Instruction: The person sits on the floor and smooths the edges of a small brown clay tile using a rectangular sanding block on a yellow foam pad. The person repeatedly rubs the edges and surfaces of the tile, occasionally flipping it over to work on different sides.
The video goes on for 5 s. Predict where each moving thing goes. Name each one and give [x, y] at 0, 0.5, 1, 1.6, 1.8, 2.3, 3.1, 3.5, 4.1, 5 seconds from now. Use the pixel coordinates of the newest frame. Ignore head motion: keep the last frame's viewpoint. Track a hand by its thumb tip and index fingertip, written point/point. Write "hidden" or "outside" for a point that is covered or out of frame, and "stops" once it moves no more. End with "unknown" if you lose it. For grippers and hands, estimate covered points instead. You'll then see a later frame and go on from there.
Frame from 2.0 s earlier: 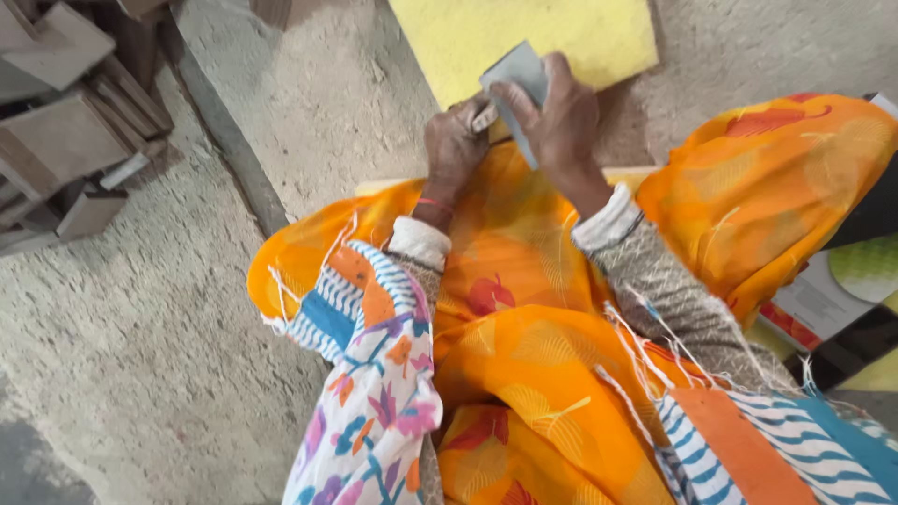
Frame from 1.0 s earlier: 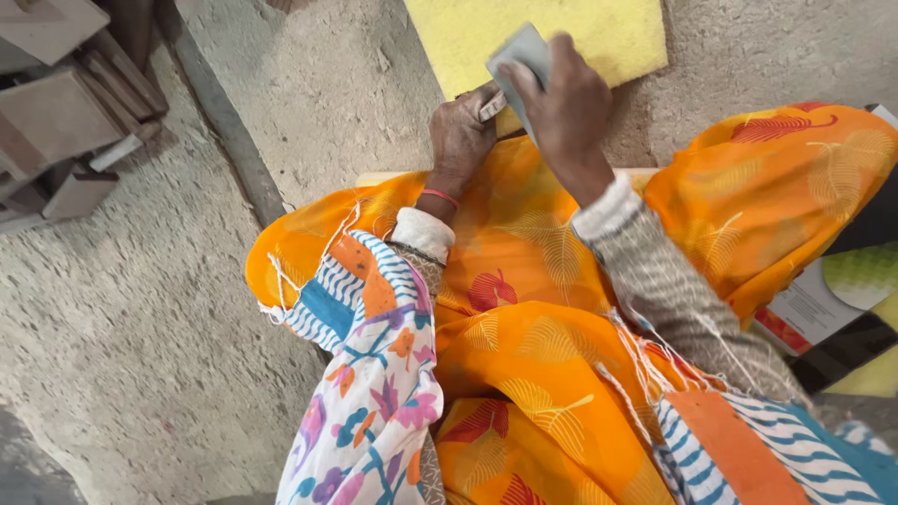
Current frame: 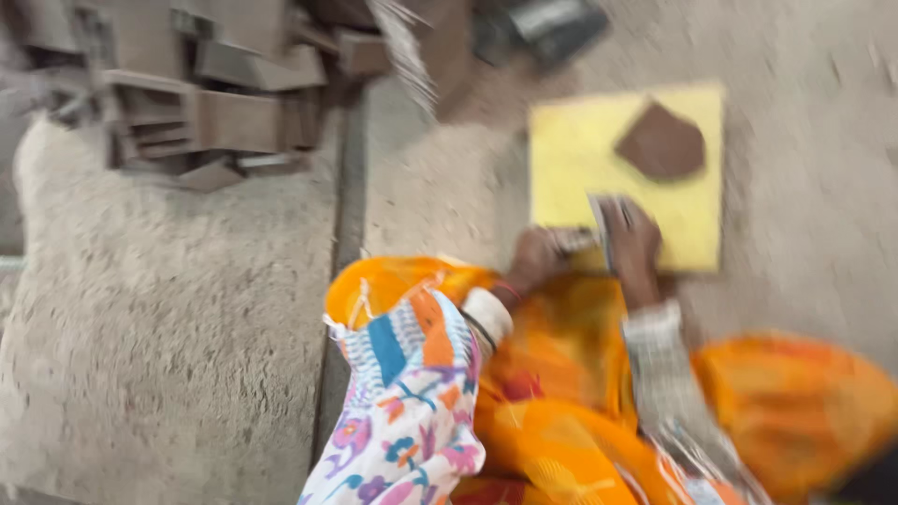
grey rectangular sanding block: [603, 230] [625, 227] [617, 229] [636, 238] [641, 196] [647, 204] [643, 195] [629, 179] [636, 182] [648, 187]
small brown clay tile: [575, 241] [599, 234] [595, 238] [610, 231] [625, 220] [624, 220] [621, 224] [623, 221] [620, 225] [625, 210]
left hand: [586, 248]/[599, 236] [603, 246]/[606, 232] [587, 241]/[603, 229] [604, 236]/[620, 220] [611, 230]/[625, 215] [614, 228]/[628, 214] [611, 231]/[624, 217] [615, 229]/[628, 216] [607, 231]/[625, 213] [613, 216]/[623, 206]
right hand: [605, 199]/[607, 200] [625, 194]/[637, 193] [620, 197]/[627, 193] [636, 202]/[637, 198] [634, 166]/[644, 167] [643, 175]/[650, 178] [640, 168]/[649, 179] [630, 148]/[642, 162] [635, 159]/[647, 173] [647, 173]/[657, 160]

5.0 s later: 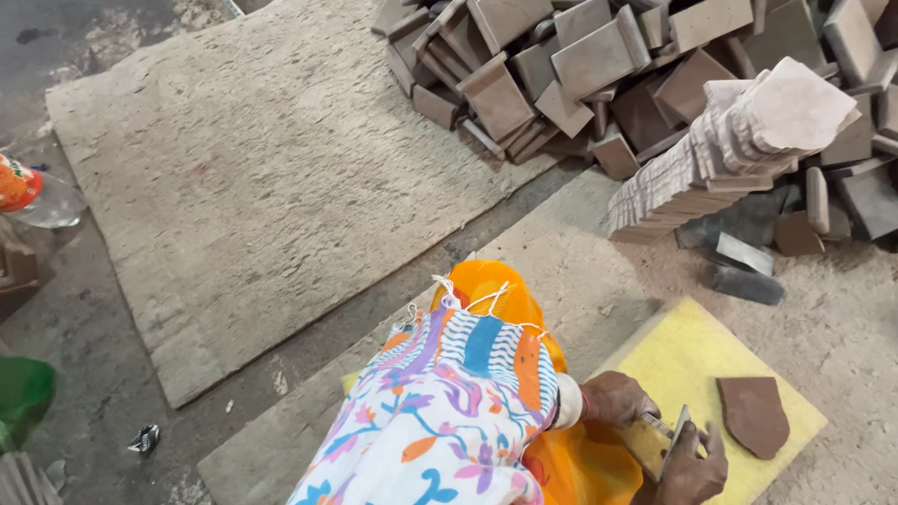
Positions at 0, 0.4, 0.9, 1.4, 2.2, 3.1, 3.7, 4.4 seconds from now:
grey rectangular sanding block: [681, 428] [655, 424] [642, 422] [633, 421] [612, 417] [630, 416] [603, 416] [625, 406]
small brown clay tile: [658, 426] [639, 422] [626, 417] [618, 412] [601, 408] [609, 413] [590, 406] [598, 411]
left hand: [644, 421]/[658, 422] [631, 423]/[652, 427] [621, 420]/[637, 423] [615, 418]/[633, 421] [614, 428]/[626, 417] [603, 417]/[627, 415] [595, 405]/[621, 411] [598, 419]/[611, 411]
right hand: [692, 418]/[704, 417] [632, 452]/[673, 419] [613, 448]/[664, 422] [601, 447]/[651, 423] [586, 452]/[638, 423] [601, 439]/[648, 417] [569, 448]/[624, 419] [596, 432]/[647, 407]

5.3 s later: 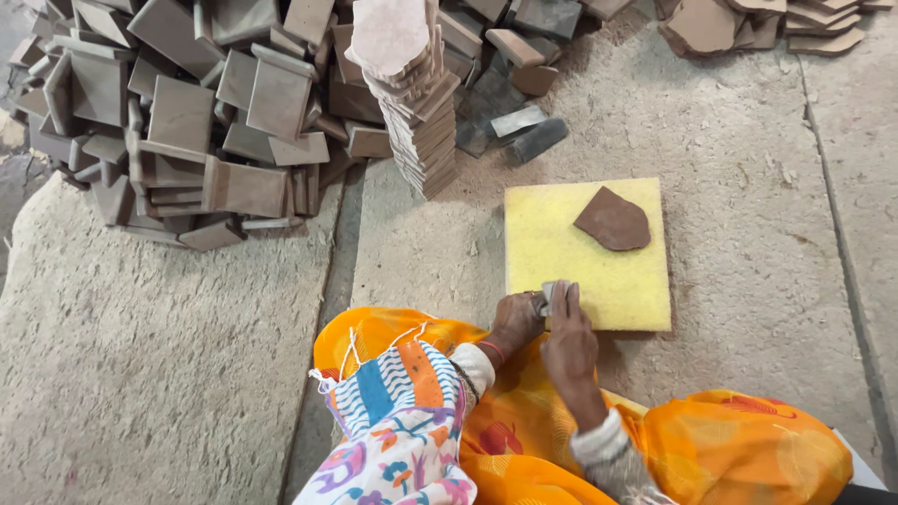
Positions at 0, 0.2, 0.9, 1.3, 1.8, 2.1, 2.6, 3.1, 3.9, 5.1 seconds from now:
grey rectangular sanding block: [554, 296] [562, 284] [554, 305] [559, 294] [557, 293] [556, 292] [557, 293] [558, 293] [549, 294] [575, 287]
small brown clay tile: [543, 309] [553, 307] [544, 313] [551, 316] [549, 313] [550, 312] [550, 311] [551, 309] [541, 307] [564, 310]
right hand: [555, 336]/[564, 283] [559, 320]/[570, 270] [554, 346]/[562, 290] [557, 336]/[567, 280] [558, 336]/[567, 283] [558, 335]/[567, 282] [558, 336]/[567, 283] [559, 333]/[568, 282] [555, 334]/[559, 283] [575, 319]/[584, 272]

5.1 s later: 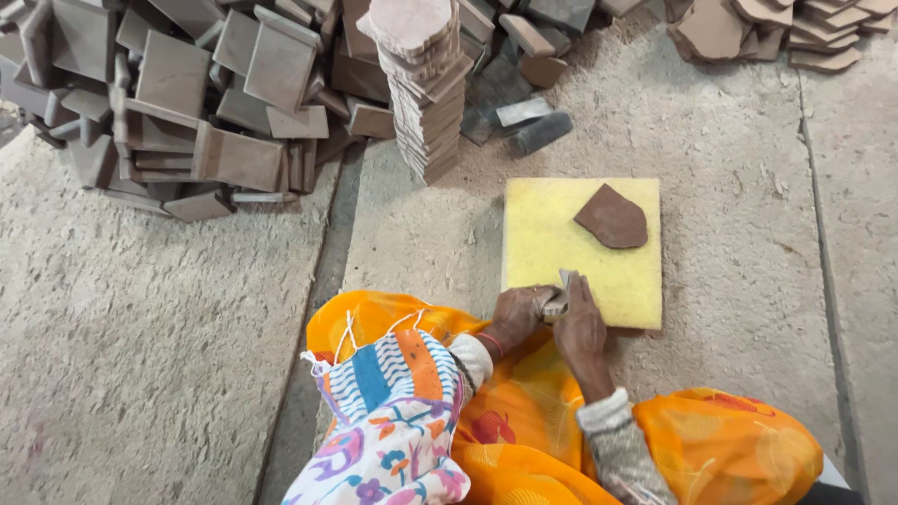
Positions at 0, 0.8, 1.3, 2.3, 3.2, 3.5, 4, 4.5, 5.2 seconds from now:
grey rectangular sanding block: [567, 282] [555, 298] [544, 298] [581, 296] [542, 289] [555, 284] [561, 286] [552, 271] [566, 282]
small brown clay tile: [554, 304] [544, 314] [533, 310] [547, 300] [517, 306] [534, 303] [540, 306] [533, 293] [552, 304]
left hand: [550, 305]/[555, 293] [545, 310]/[552, 296] [548, 311]/[548, 297] [547, 309]/[556, 289] [518, 313]/[523, 303] [521, 315]/[531, 298] [530, 315]/[539, 298] [537, 302]/[539, 284] [542, 314]/[558, 295]
right hand: [565, 313]/[577, 268] [558, 340]/[567, 289] [547, 337]/[560, 288] [581, 329]/[588, 279] [552, 313]/[550, 275] [563, 308]/[567, 276] [567, 295]/[568, 276] [559, 299]/[563, 257] [573, 304]/[579, 269]

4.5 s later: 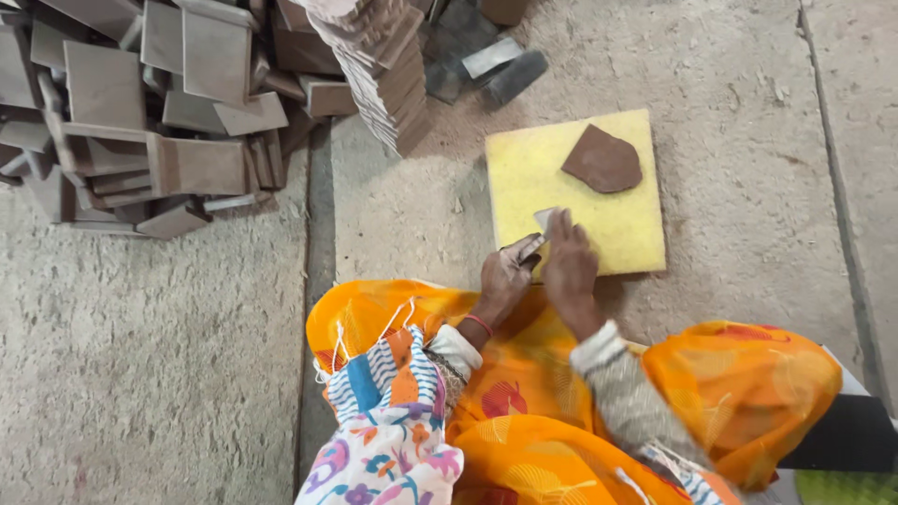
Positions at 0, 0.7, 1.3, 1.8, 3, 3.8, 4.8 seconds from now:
grey rectangular sanding block: [549, 223] [565, 232] [552, 248] [550, 247] [580, 217] [566, 242] [554, 247]
small brown clay tile: [532, 248] [553, 257] [543, 257] [543, 257] [565, 240] [558, 250] [547, 254]
left hand: [538, 258]/[537, 238] [544, 268]/[558, 246] [550, 259]/[551, 245] [549, 256]/[548, 249] [561, 249]/[569, 229] [559, 248]/[564, 239] [548, 251]/[553, 247]
right hand: [559, 250]/[558, 206] [575, 254]/[576, 216] [564, 288]/[566, 235] [561, 290]/[565, 237] [582, 254]/[589, 203] [576, 283]/[576, 230] [565, 288]/[563, 237]

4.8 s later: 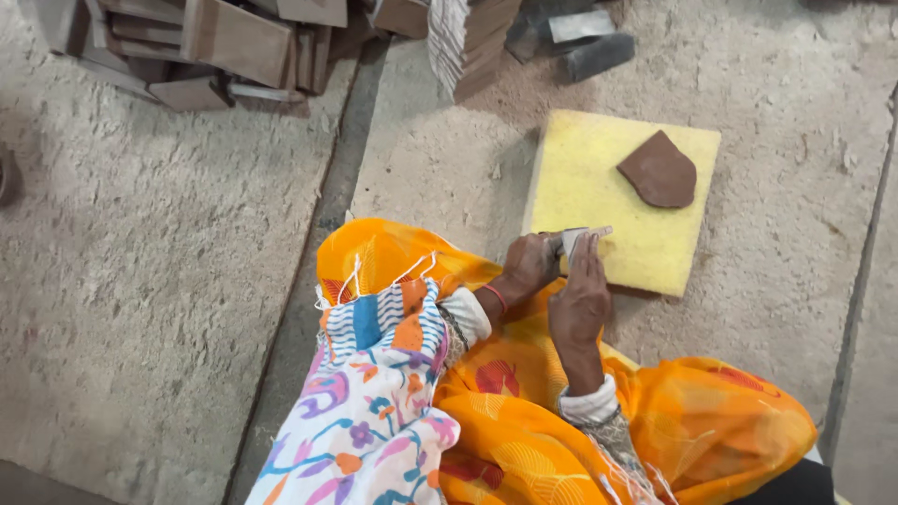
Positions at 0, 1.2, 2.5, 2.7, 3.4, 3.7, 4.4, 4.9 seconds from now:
grey rectangular sanding block: [574, 244] [596, 227] [581, 244] [604, 221] [556, 247] [609, 226] [596, 237] [608, 227]
small brown clay tile: [561, 248] [574, 247] [567, 249] [575, 240] [541, 249] [569, 236] [554, 244] [564, 245]
left hand: [563, 246]/[569, 243] [555, 253]/[579, 237] [561, 249]/[581, 233] [563, 253]/[581, 232] [542, 246]/[555, 235] stops
right hand: [570, 287]/[587, 237] [586, 265]/[611, 218] [585, 283]/[600, 230] [591, 267]/[615, 218] [559, 293]/[574, 240] [618, 242]/[612, 201] [594, 230]/[602, 227] [598, 228]/[611, 232]

